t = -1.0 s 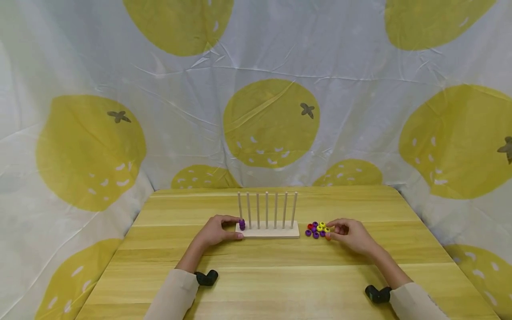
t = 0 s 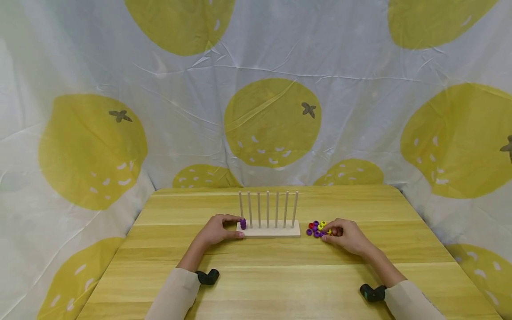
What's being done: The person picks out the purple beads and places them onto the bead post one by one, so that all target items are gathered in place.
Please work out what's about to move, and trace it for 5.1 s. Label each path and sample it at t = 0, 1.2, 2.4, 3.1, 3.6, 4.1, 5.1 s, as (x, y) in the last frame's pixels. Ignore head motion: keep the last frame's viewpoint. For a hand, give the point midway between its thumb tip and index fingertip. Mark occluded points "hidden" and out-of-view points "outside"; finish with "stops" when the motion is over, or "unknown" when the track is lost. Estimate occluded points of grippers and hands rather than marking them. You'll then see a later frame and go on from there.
purple bead: (323, 232) (325, 218) (303, 185) (278, 181) (260, 184) (247, 185) (240, 191)
right hand: (318, 237) (319, 222) (297, 188) (272, 183) (254, 186) (241, 188) (233, 194)

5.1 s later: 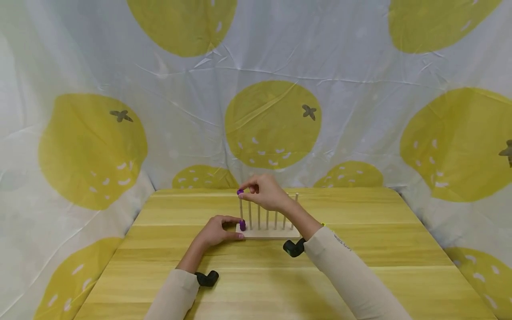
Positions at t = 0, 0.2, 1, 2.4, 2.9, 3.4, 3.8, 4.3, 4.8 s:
purple bead: (240, 192) (240, 192) (243, 220) stops
right hand: (233, 195) (234, 195) (236, 189) (297, 189) (314, 204) (320, 223) (319, 229) (315, 236) (312, 239)

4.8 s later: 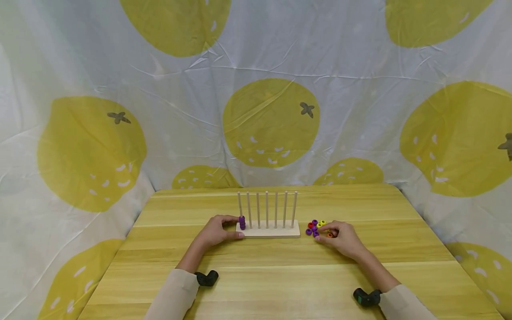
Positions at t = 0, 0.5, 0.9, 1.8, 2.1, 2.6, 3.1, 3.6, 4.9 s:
purple bead: (316, 235) (315, 234) (317, 234) (318, 209) (316, 196) (299, 182) (279, 182) (262, 182) (239, 191)
right hand: (312, 237) (311, 237) (312, 237) (312, 212) (311, 199) (294, 186) (274, 184) (256, 185) (232, 194)

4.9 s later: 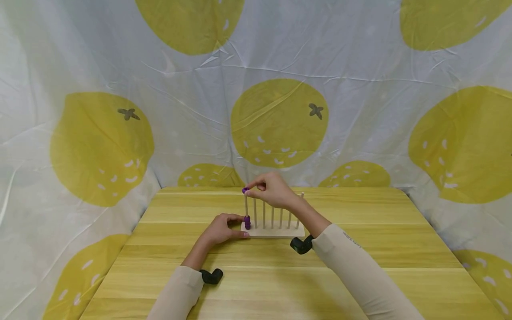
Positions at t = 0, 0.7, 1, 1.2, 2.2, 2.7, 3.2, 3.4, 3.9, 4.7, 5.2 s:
purple bead: (246, 190) (247, 215) stops
right hand: (239, 193) (241, 193) (244, 192) (248, 192) (303, 191) (315, 203) (316, 212) (316, 216) (315, 222) stops

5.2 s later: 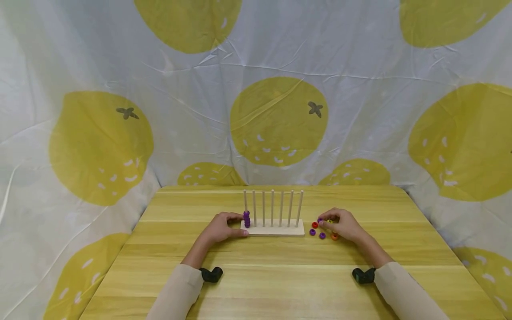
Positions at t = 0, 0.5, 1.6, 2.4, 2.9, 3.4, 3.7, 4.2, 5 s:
purple bead: (321, 220) (324, 209) (308, 181) (275, 180) (258, 182) (249, 187) (246, 187) (245, 190) (246, 210)
right hand: (315, 222) (318, 213) (303, 185) (269, 182) (252, 184) (242, 189) (239, 191) stops

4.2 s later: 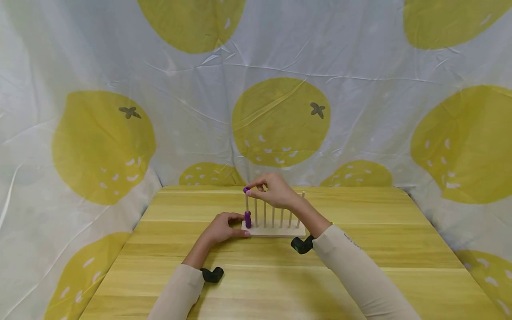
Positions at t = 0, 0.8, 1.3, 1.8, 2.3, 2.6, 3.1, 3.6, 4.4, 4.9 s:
purple bead: (246, 190) (248, 211) stops
right hand: (240, 193) (242, 193) (250, 192) (271, 189) (302, 195) (315, 204) (322, 221) (323, 235) (319, 239) (319, 240)

